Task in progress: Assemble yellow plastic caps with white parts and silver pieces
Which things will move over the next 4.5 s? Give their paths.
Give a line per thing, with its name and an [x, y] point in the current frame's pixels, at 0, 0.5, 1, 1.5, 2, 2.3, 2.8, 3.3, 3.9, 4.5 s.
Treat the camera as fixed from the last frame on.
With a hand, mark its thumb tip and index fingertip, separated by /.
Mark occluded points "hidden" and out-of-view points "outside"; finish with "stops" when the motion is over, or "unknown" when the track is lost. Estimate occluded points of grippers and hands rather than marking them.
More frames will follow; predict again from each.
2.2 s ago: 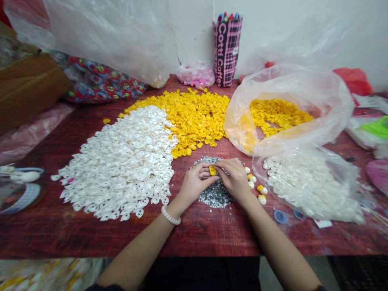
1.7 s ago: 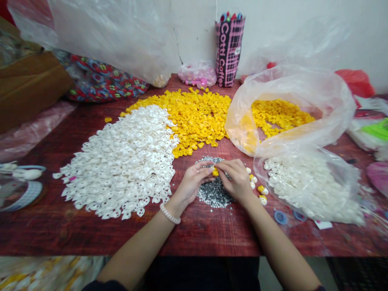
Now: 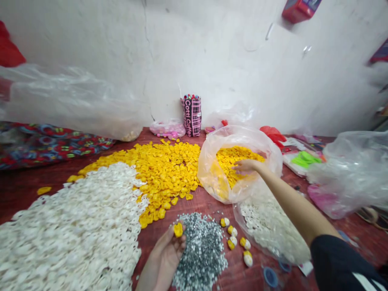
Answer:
yellow plastic cap: [178, 230] [177, 229] [181, 231] [185, 226] [178, 220] [177, 222] [184, 222] [187, 222] [200, 229] [201, 233]
yellow plastic half shell: hidden hidden hidden hidden [181, 252] [173, 254] [174, 256] [178, 260] [204, 224] [203, 230]
left hand: [178, 233]/[179, 226] [178, 232]/[178, 222] [181, 233]/[182, 229] [182, 226]/[184, 224] [173, 220]/[176, 220] [173, 222]/[176, 222] [181, 225]/[183, 220] [184, 225]/[184, 219] [198, 235]/[197, 224] [204, 239]/[201, 225]
right hand: [230, 163]/[229, 160] [217, 168]/[216, 160] [234, 168]/[231, 164] [234, 184]/[228, 193] [183, 258]/[178, 245] [181, 266]/[170, 262] [181, 259]/[172, 254] [178, 265]/[170, 259] [212, 230]/[206, 217] [212, 236]/[201, 229]

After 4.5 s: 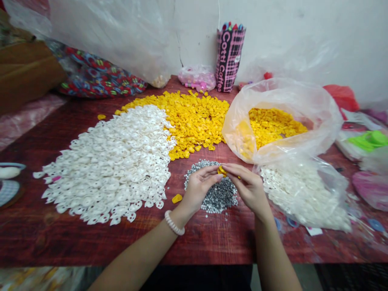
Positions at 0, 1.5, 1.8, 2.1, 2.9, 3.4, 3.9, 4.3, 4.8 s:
yellow plastic cap: [221, 171] [222, 173] [220, 179] [220, 176] [226, 170] [221, 178] [221, 176] [219, 178] [220, 182]
yellow plastic half shell: [222, 170] [223, 173] [221, 179] [221, 176] hidden hidden hidden hidden hidden
flat white plastic plate: hidden hidden hidden hidden hidden hidden [212, 174] [215, 178] [218, 186]
left hand: [222, 176]/[221, 166] [222, 177]/[217, 162] [222, 179]/[219, 175] [221, 177]/[218, 171] [177, 182]/[173, 176] [182, 187]/[181, 185] [216, 174]/[220, 170] [215, 179]/[221, 174] [217, 185]/[218, 190]
right hand: [230, 176]/[222, 167] [222, 179]/[221, 168] [222, 184]/[217, 174] [220, 183]/[216, 174] [221, 175]/[222, 166] [215, 181]/[218, 176] [216, 185]/[217, 171] [214, 188]/[217, 174] [214, 194]/[220, 180]

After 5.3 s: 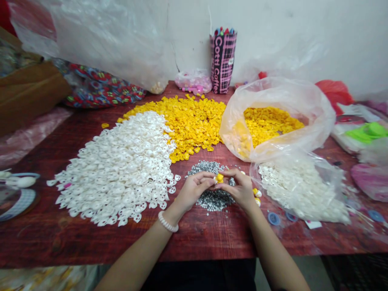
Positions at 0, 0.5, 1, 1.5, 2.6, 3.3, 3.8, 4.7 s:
yellow plastic cap: [219, 177] [221, 182] [216, 176] [214, 179] [215, 188] [218, 197] [237, 193] [246, 196]
yellow plastic cap: [179, 199] [179, 199] [179, 199] [179, 199] [179, 199] [179, 199] [179, 199] [198, 223]
flat white plastic plate: [216, 180] [219, 184] [216, 181] [213, 184] [214, 193] hidden hidden hidden
white plastic dome: hidden hidden hidden [274, 174] [211, 214] [220, 201] [240, 195] [249, 200]
left hand: [215, 180]/[217, 176] [220, 186]/[219, 186] [217, 177]/[220, 176] [213, 177]/[217, 179] [208, 186]/[219, 188] [217, 190]/[226, 198] [209, 196]/[208, 188] [178, 202]/[180, 198]
right hand: [217, 186]/[220, 174] [216, 194]/[219, 180] [270, 175]/[267, 173] [276, 176]/[273, 174] [216, 219]/[212, 207] [227, 207]/[220, 195] [241, 205]/[239, 192] [207, 220]/[204, 210]

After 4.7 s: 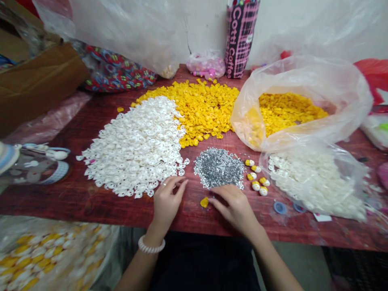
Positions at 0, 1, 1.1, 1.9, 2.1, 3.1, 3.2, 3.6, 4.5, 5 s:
yellow plastic cap: [204, 202] [210, 160] [208, 148] [222, 165] [222, 165] [215, 158] [214, 158] [211, 155] [203, 151] [207, 154]
yellow plastic half shell: hidden hidden hidden hidden hidden hidden hidden [269, 122] [194, 173] [208, 149]
left hand: [187, 183]/[188, 179] [211, 162]/[215, 160] [209, 151]/[213, 150] [222, 164]/[226, 164] [221, 164]/[225, 164] [212, 158]/[216, 157] [211, 157]/[214, 157] [207, 155]/[211, 154] [200, 151]/[203, 151] [206, 155]/[207, 149]
right hand: [212, 200]/[210, 192] [227, 174]/[224, 172] [227, 171]/[226, 171] [226, 161]/[223, 161] [226, 162]/[222, 161] [271, 121]/[271, 120] [268, 124]/[269, 122] [267, 123]/[270, 123] [198, 179]/[192, 172] [214, 153]/[208, 147]

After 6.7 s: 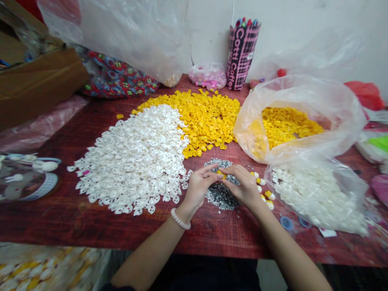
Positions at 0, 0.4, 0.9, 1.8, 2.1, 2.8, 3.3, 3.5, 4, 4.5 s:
yellow plastic cap: [221, 174] [224, 172] [225, 175] [237, 167] [237, 166] [240, 164] [233, 168] [227, 170] [228, 170] [229, 174]
flat white plastic plate: hidden hidden hidden hidden hidden [190, 170] [221, 168] [222, 170] [225, 171] [227, 176]
left hand: [221, 175]/[219, 164] [222, 173]/[222, 167] [223, 177]/[222, 173] [203, 156]/[197, 153] [202, 154]/[199, 152] [192, 173]/[190, 170] [224, 169]/[223, 167] [224, 168]/[225, 166] [225, 174]/[227, 168] [228, 176]/[228, 174]
right hand: [223, 179]/[219, 172] [223, 179]/[221, 167] [224, 182]/[224, 172] [234, 172]/[240, 162] [233, 171]/[235, 161] [240, 167]/[237, 161] [232, 175]/[231, 163] [229, 175]/[226, 165] [230, 176]/[228, 166] [227, 182]/[230, 173]

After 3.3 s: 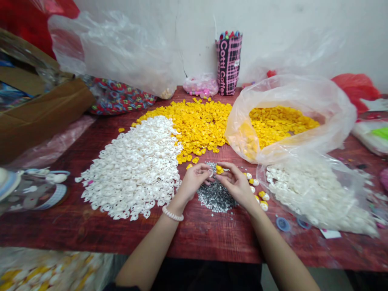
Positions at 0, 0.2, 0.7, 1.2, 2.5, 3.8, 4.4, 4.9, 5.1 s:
yellow plastic cap: [219, 170] [216, 173] [217, 172] [217, 176] [212, 175] [200, 166] [215, 176] [218, 180] [219, 182]
flat white plastic plate: [211, 171] [212, 173] [214, 173] [215, 178] [211, 179] [200, 169] hidden hidden hidden
white plastic dome: hidden hidden hidden hidden [281, 176] hidden [220, 179] [222, 183] [223, 185]
left hand: [213, 172]/[212, 170] [213, 171]/[216, 169] [214, 176]/[216, 171] [215, 178]/[217, 176] [211, 174]/[215, 174] [197, 167]/[202, 169] [215, 180]/[216, 174] [220, 181]/[219, 183] [222, 184]/[221, 186]
right hand: [219, 177]/[218, 165] [217, 178]/[214, 168] [218, 179]/[217, 169] [216, 184]/[217, 175] [282, 177]/[282, 177] [202, 200]/[194, 191] [221, 183]/[216, 173] [221, 189]/[218, 175] [223, 190]/[220, 182]

